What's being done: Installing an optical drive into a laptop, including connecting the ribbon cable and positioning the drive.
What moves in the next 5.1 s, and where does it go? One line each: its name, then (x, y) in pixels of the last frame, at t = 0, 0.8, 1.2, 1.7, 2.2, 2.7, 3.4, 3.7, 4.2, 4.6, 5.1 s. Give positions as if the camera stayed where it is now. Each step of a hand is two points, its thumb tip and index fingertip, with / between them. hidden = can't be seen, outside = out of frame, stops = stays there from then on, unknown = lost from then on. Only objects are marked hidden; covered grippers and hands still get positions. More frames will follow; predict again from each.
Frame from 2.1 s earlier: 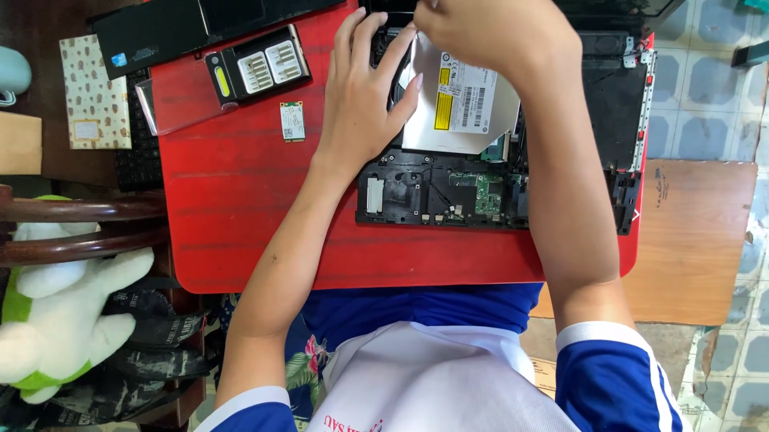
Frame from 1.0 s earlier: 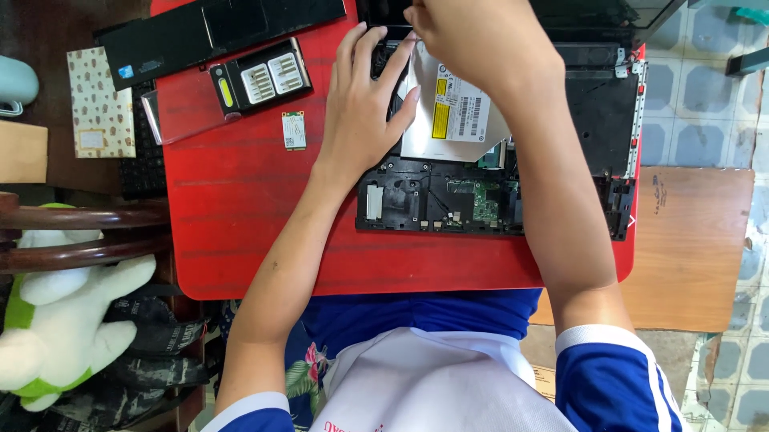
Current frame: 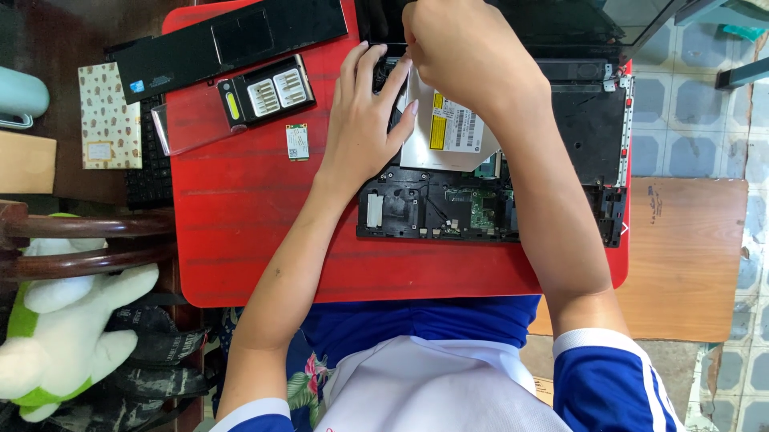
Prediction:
left hand: (411, 99)/(408, 57) (413, 99)/(406, 57) (412, 99)/(406, 60) (411, 100)/(406, 59) (412, 101)/(405, 58) (412, 100)/(407, 59) (427, 84)/(411, 57) (418, 74)/(411, 64) (412, 64)/(407, 65) (410, 54)/(409, 62) (415, 60)/(411, 67)
right hand: (430, 51)/(421, 57) (413, 28)/(427, 40) (402, 23)/(427, 27) (416, 19)/(422, 32) (420, 29)/(425, 46) (411, 25)/(424, 38) (465, 59)/(460, 70) (465, 65)/(459, 73) stops

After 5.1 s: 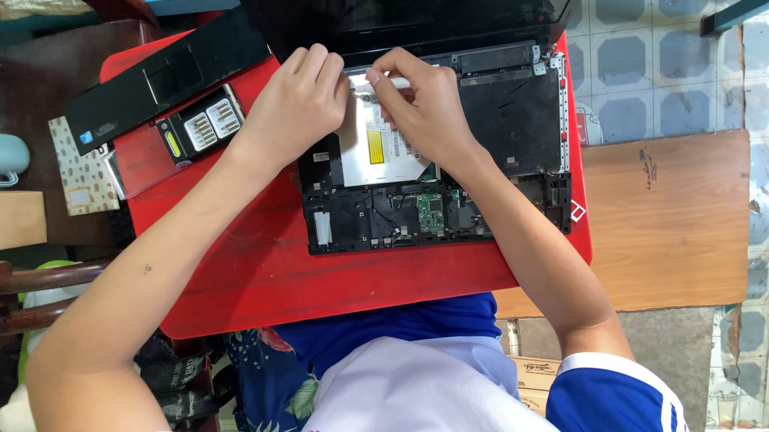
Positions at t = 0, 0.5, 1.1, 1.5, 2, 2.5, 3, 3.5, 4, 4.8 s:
white precision screwdriver: (384, 83) (380, 83) (379, 85) (381, 83) (381, 86) (380, 85) (384, 84) (385, 80) (386, 81) (365, 96)
left hand: (330, 72)/(327, 80) (336, 74)/(335, 80) (335, 78)/(332, 78) (334, 75)/(327, 81) (333, 79)/(329, 84) (332, 82)/(330, 89) (333, 82)/(329, 82) (329, 83)/(326, 89) (343, 120)/(329, 102) (330, 111)/(312, 97)
right hand: (370, 79)/(374, 84) (368, 78)/(370, 83) (366, 82)/(370, 84) (368, 78)/(370, 84) (368, 77)/(369, 86) (367, 81)/(371, 86) (369, 79)/(372, 87) (370, 73)/(370, 81) (370, 70)/(371, 78) (354, 85)/(350, 93)

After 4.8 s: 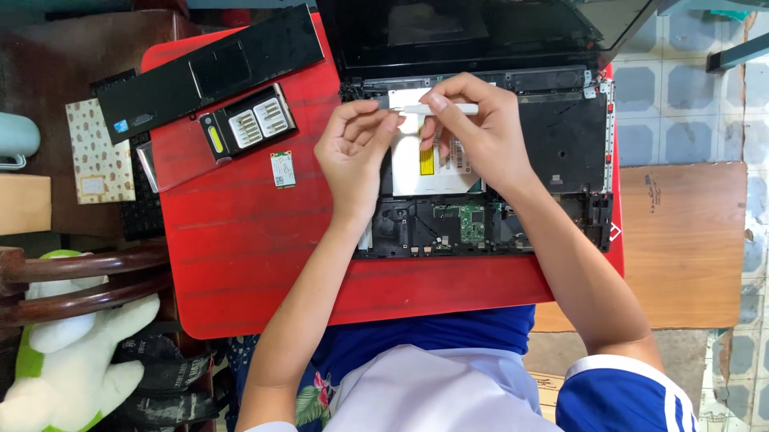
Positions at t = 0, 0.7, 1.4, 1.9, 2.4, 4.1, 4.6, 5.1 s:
white precision screwdriver: (440, 109) (437, 112) (445, 112) (443, 112) (473, 99) (404, 62) stops
left hand: (398, 121)/(380, 106) (387, 119)/(374, 106) (401, 127)/(384, 104) (407, 133)/(379, 97) (413, 132)/(379, 92) (408, 134)/(375, 84) stops
right hand: (432, 99)/(423, 106) (432, 101)/(423, 111) (438, 95)/(426, 109) (439, 94)/(427, 109) (448, 94)/(452, 96) (410, 68)/(418, 84) (443, 70)/(430, 68) (392, 67)/(402, 65)

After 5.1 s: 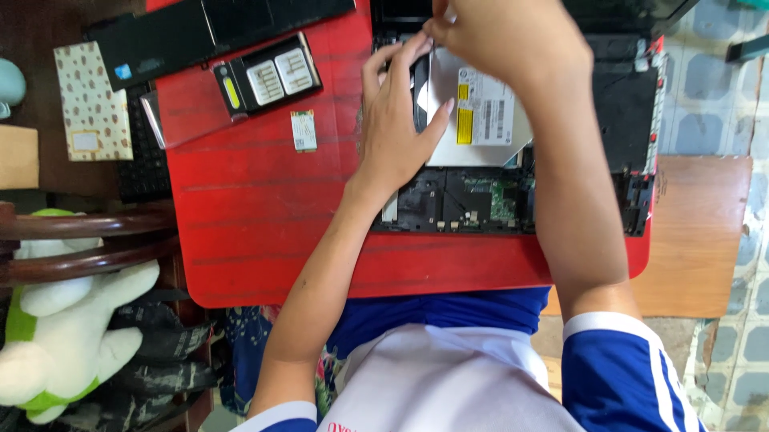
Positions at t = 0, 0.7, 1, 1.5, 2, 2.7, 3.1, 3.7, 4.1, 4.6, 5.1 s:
right hand: (437, 22)/(446, 21) (436, 10)/(449, 10) (410, 8)/(452, 10) (401, 7)/outside (429, 21)/(440, 3) (429, 22)/outside (435, 29)/(437, 5) (439, 35)/(434, 1) (426, 25)/(438, 9) (422, 32)/(428, 8) (422, 36)/(429, 3)

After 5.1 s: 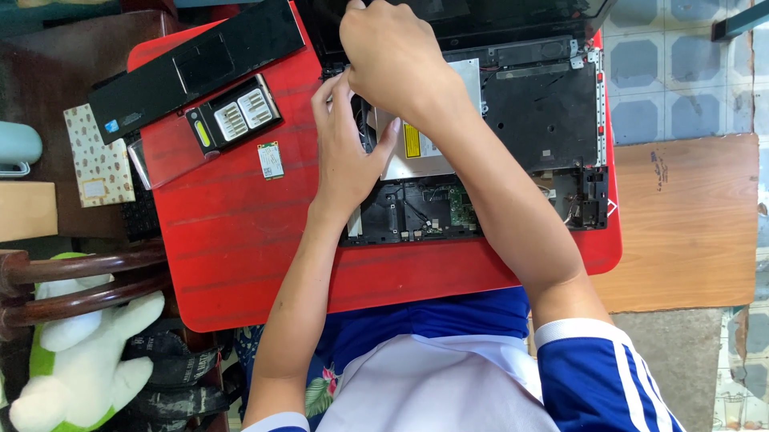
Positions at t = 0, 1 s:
right hand: (364, 64)/(365, 34) (369, 51)/(356, 7)

